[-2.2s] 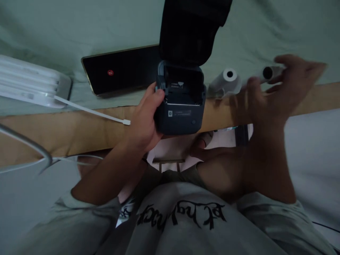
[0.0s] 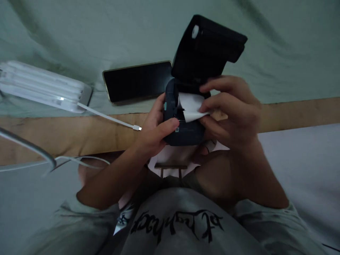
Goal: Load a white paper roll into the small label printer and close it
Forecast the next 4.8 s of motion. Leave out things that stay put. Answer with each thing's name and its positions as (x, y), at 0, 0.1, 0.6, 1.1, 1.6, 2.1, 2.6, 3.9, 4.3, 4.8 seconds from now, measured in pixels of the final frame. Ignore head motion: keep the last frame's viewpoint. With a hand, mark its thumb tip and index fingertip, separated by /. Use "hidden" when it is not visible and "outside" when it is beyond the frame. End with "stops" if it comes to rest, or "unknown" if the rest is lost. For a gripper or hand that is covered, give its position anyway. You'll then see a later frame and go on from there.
small dark label printer: (186, 113) (185, 113) (183, 109) (177, 109) (176, 109) (174, 111) (173, 113) (174, 111) stops
thick white paper roll: (233, 94) (233, 94) (233, 94) (233, 94) (233, 94) (233, 94) (233, 94) (233, 94) (237, 95) (224, 97)
thin white paper roll with wide dark core: (192, 106) (192, 111) (186, 126) (172, 134) (169, 128) (169, 110) (172, 120) (274, 76) (274, 83) (274, 83)
left hand: (177, 118)/(176, 96) (175, 118)/(175, 96) (185, 130)/(170, 98) (170, 117)/(167, 94) (151, 98)/(164, 99) (157, 99)/(167, 95) (170, 113)/(171, 93) (155, 98)/(161, 88) stops
right hand: (200, 112)/(202, 111) (197, 120)/(200, 117) (237, 87)/(259, 37) (181, 122)/(189, 81) (181, 123)/(184, 76) (205, 96)/(216, 74) (184, 108)/(180, 96) (272, 90)/(291, 61) (239, 105)/(228, 85) (217, 95)/(220, 94)

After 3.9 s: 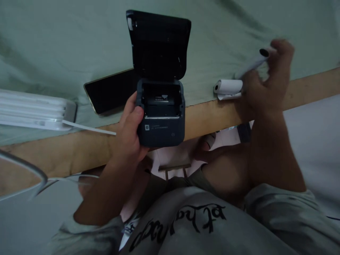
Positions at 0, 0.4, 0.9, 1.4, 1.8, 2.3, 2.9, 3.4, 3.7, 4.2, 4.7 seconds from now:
small dark label printer: (161, 113) (162, 112) (162, 113) (161, 112) (161, 113) (162, 112) (169, 115) (167, 115) (168, 113) (171, 114) (170, 116)
thick white paper roll: (229, 87) (220, 87) (208, 90) (195, 104) (212, 82) (220, 75) (178, 96) (168, 116) (170, 131) (169, 137) (171, 136)
left hand: (138, 103)/(144, 93) (139, 104)/(145, 92) (140, 104)/(144, 92) (136, 102)/(144, 91) (138, 103)/(145, 93) (142, 104)/(145, 92) (166, 121)/(152, 89) (166, 126)/(151, 91) (165, 127)/(149, 91) (155, 116)/(158, 99) unknown
right hand: (257, 76)/(271, 44) (228, 97)/(214, 78) (204, 90)/(207, 88) (195, 100)/(191, 88) (209, 75)/(203, 68) (223, 65)/(208, 60) (179, 108)/(181, 98) unknown

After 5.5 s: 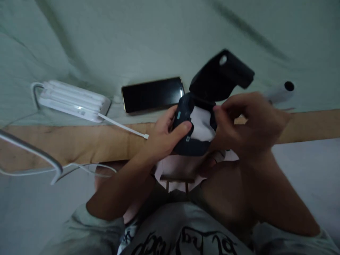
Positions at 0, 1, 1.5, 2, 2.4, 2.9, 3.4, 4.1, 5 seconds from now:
small dark label printer: (195, 123) (192, 116) (189, 116) (192, 116) (192, 120) (191, 120) (196, 120) stops
thick white paper roll: (202, 122) (253, 93) (246, 93) stops
thin white paper roll with wide dark core: (279, 93) (279, 93) (279, 93) (232, 147) (213, 104) (201, 113) (200, 122) (194, 140) (200, 124)
left hand: (190, 121)/(189, 108) (184, 114)/(183, 104) (181, 107)/(183, 106) (182, 106)/(184, 110) (186, 114)/(187, 106) (184, 117)/(185, 105) (198, 133)/(187, 102) (186, 117)/(191, 103) (189, 117)/(191, 109)
right hand: (217, 105)/(221, 105) (234, 100)/(244, 86) (270, 91)/(302, 68) (223, 159)/(219, 137) (217, 115)/(213, 91) (204, 119)/(202, 116) (237, 113)/(273, 68) (206, 131)/(208, 92) (264, 100)/(262, 100)

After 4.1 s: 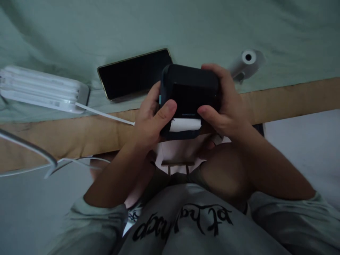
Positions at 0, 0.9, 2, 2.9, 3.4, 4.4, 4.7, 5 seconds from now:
small dark label printer: (189, 101) (187, 103) (179, 97) (181, 97) (182, 99) (183, 101) (183, 101) (185, 99)
thick white paper roll: (244, 64) (244, 64) (244, 64) (244, 64) (224, 78) (191, 101) (190, 104) (187, 121)
thin white paper roll with wide dark core: (185, 125) (191, 105) hidden (288, 59) stops
left hand: (172, 97)/(179, 81) (177, 98)/(180, 89) (166, 86)/(168, 86) (169, 86)/(173, 85) (171, 91)/(174, 84) (184, 113)/(167, 72) (181, 116)/(167, 72) (173, 101)/(174, 80)
right hand: (198, 113)/(200, 67) (269, 62)/(265, 65) unknown

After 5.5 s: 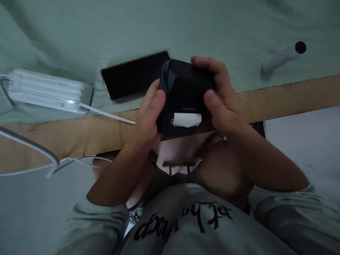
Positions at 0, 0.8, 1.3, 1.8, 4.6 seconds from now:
small dark label printer: (186, 98) (185, 104) (188, 106) (187, 102) (188, 102)
thick white paper roll: (187, 120) (191, 104) (195, 106) (271, 65) (245, 68)
thin white paper roll with wide dark core: (286, 57) (286, 57) (286, 57) hidden (190, 124)
left hand: (163, 85)/(175, 79) (174, 91)/(179, 83) (178, 95)/(185, 87) (174, 90)/(181, 86) (188, 114)/(178, 84)
right hand: (202, 101)/(194, 65) (183, 105)/(185, 63) (192, 101)/(194, 86) (273, 67)/(251, 58) (201, 114)/(200, 69)

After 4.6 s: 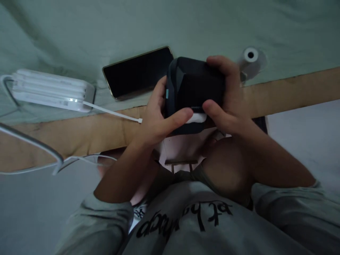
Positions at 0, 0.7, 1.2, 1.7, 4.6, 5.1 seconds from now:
thin white paper roll with wide dark core: (195, 118) (196, 118) (194, 118) (192, 126) (291, 56) (297, 59)
left hand: (193, 108)/(182, 79) (162, 78)/(155, 41) (156, 92)/(153, 66) (174, 92)/(192, 81) (173, 87)/(182, 90) (175, 87)/(181, 90)
right hand: (207, 107)/(205, 61) (206, 108)/(211, 64) (203, 108)/(209, 66) (209, 118)/(218, 61) (272, 70)/(302, 44) (226, 73)/(254, 35)

